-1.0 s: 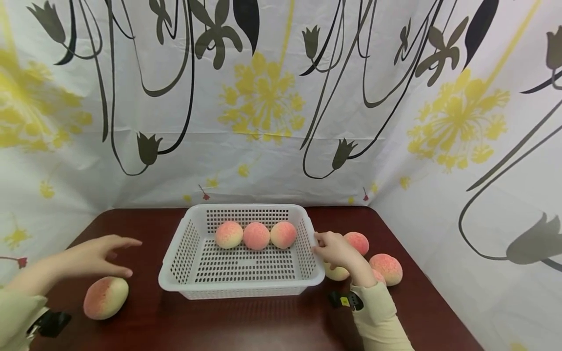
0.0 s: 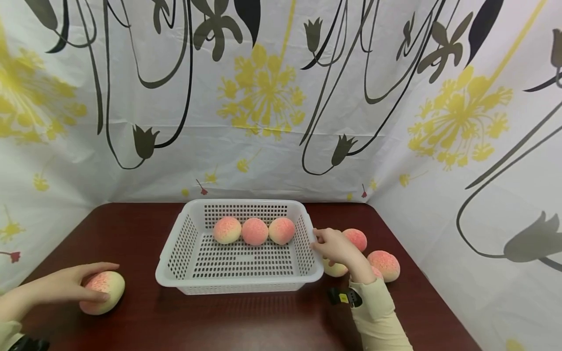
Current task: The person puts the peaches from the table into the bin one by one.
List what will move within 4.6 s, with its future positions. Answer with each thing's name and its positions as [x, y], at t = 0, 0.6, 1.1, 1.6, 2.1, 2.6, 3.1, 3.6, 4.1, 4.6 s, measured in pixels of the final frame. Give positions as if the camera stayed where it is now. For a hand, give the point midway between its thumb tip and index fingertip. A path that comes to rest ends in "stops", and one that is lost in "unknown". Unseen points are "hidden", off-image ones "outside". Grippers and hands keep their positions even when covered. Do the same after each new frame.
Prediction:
pink and yellow peach: [103, 292] [103, 292] [96, 281] [98, 256] [116, 227] [153, 208] [188, 211] [207, 225] [207, 236] [204, 243]
left hand: [117, 279] [118, 283] [114, 271] [115, 247] [130, 222] [167, 204] [203, 208] [219, 223] [218, 238] [212, 245]

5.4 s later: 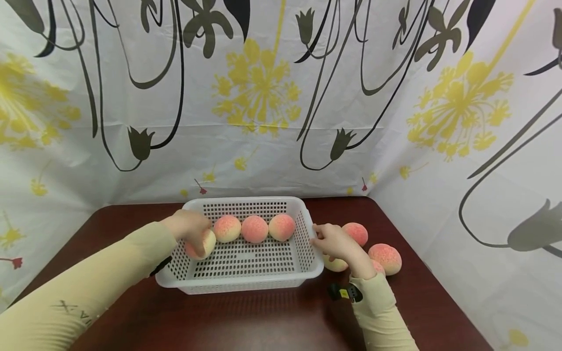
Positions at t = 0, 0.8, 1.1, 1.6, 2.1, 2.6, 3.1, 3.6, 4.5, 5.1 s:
left hand: [209, 246] [209, 250] [210, 249] [213, 246] [217, 219] [191, 195] [181, 221] [183, 229] stops

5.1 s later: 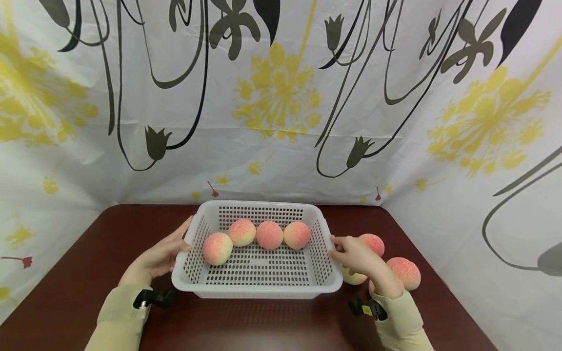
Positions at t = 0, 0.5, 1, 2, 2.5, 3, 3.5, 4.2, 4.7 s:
pink peach: [371, 246] [371, 246] [371, 246] [371, 246] [370, 246] [370, 246] [373, 231] [362, 210] [330, 207]

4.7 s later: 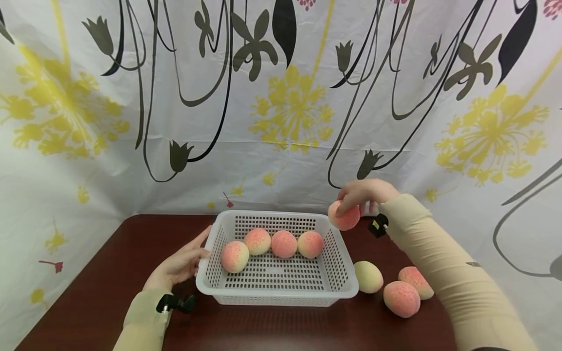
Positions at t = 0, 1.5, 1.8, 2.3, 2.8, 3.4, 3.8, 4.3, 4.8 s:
pink peach: [343, 214] [275, 256] [268, 264] [259, 273] [250, 277] [241, 278] [237, 278] [234, 278] [232, 277]
right hand: [341, 209] [274, 249] [274, 257] [263, 267] [248, 279] [242, 275] [236, 276] stops

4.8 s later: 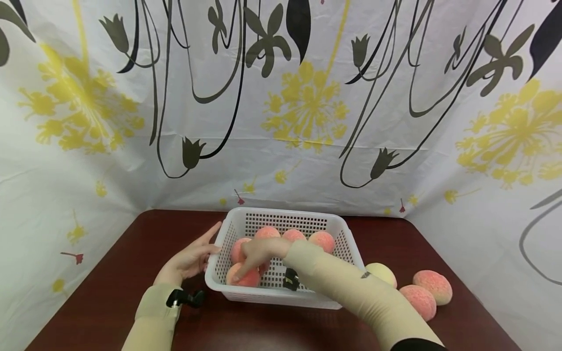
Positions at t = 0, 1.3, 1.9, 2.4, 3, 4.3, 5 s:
pink and yellow peach: [432, 288] [432, 288] hidden hidden [435, 276] [378, 220] [341, 227]
right hand: [246, 272] [420, 260] unknown

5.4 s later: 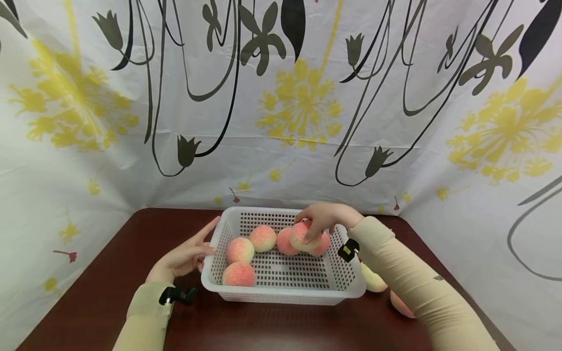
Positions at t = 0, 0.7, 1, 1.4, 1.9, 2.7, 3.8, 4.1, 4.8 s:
pink and yellow peach: [306, 236] [275, 254] [271, 259] stops
right hand: [303, 233] [276, 253] [272, 258] [270, 258] [267, 257] [275, 247] [374, 259] [378, 267] [372, 272]

